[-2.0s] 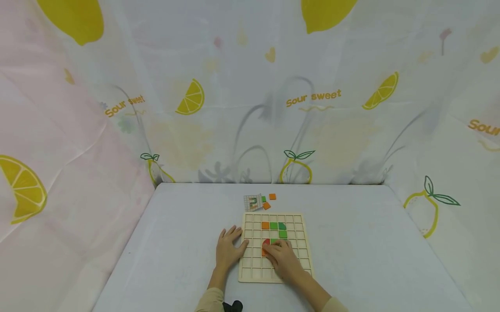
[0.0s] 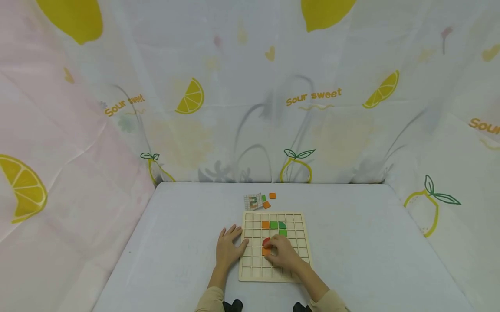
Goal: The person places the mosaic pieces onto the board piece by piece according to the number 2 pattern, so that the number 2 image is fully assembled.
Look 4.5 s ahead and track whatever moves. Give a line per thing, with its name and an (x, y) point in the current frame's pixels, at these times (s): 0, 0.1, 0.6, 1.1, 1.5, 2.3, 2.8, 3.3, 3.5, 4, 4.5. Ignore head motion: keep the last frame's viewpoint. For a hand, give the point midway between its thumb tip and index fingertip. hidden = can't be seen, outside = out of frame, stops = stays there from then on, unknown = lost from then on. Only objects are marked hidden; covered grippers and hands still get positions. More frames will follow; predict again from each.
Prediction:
orange square tile: (266, 251) (266, 252) (266, 251) (267, 252) (267, 256) (265, 259) (265, 257) (265, 259) stops
right hand: (261, 253) (261, 253) (261, 253) (260, 254) (260, 255) (259, 259) (259, 257) (259, 260) (259, 263) (261, 257) (263, 200)

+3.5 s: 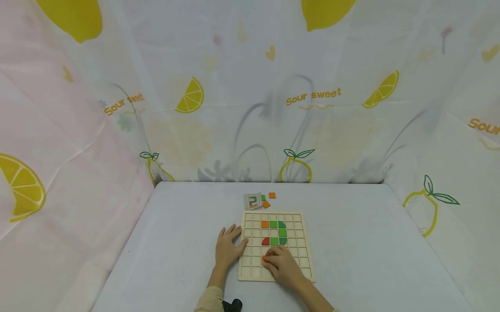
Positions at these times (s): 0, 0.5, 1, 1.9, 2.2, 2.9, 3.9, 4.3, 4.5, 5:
green square tile: (263, 198) (263, 198) (263, 198) (263, 199) (264, 199) (268, 198) (271, 237) (272, 238) (269, 242) (269, 246)
right hand: (258, 263) (260, 256) (263, 200) (258, 200) (262, 203) (262, 199) (267, 240) (264, 240) (263, 243) (262, 248)

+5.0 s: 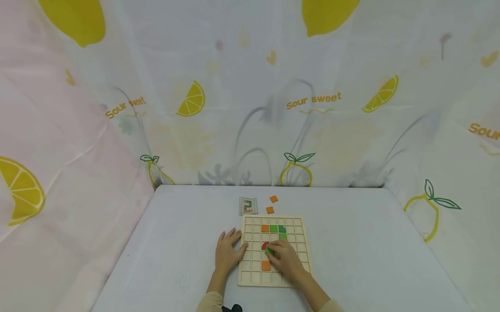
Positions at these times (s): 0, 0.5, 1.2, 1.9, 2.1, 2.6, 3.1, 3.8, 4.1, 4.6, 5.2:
right hand: (262, 252) (261, 251) (258, 248) (260, 257) (260, 257) (259, 261) (257, 267) (259, 268) (259, 265) (268, 215) (267, 212)

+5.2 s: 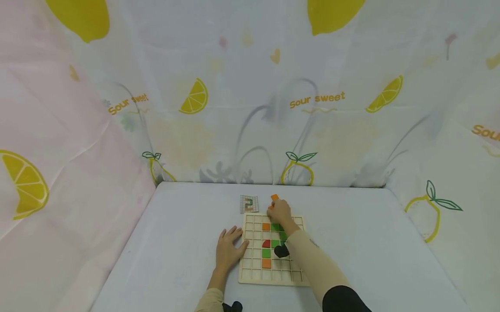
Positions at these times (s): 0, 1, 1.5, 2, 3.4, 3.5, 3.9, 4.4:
orange square tile: (270, 208) (276, 214) (279, 229) (273, 245) (268, 261) (268, 263) (267, 267) (267, 268)
right hand: (268, 211) (270, 216) (272, 231) (268, 246) (263, 264) (262, 265) (260, 269) (262, 272)

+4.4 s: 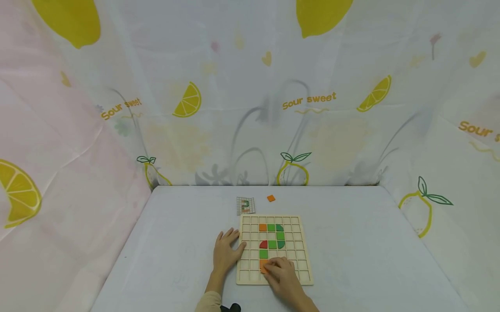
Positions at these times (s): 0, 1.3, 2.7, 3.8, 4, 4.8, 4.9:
right hand: (260, 273) (262, 270) (265, 264) (268, 241) (270, 216) (262, 204) (262, 204)

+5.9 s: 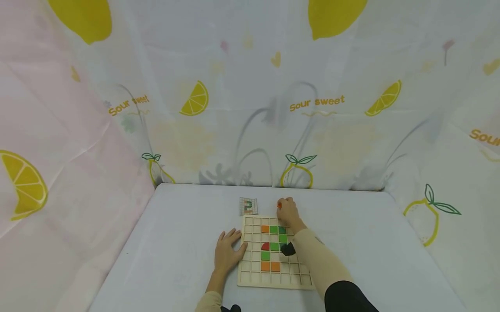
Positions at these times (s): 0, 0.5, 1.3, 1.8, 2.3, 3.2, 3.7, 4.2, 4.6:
orange square tile: (280, 205) (288, 203) (289, 256) (284, 265) stops
right hand: (275, 208) (282, 205) (282, 258) (277, 267) (278, 269) (273, 269) (278, 269) (284, 269) (276, 268)

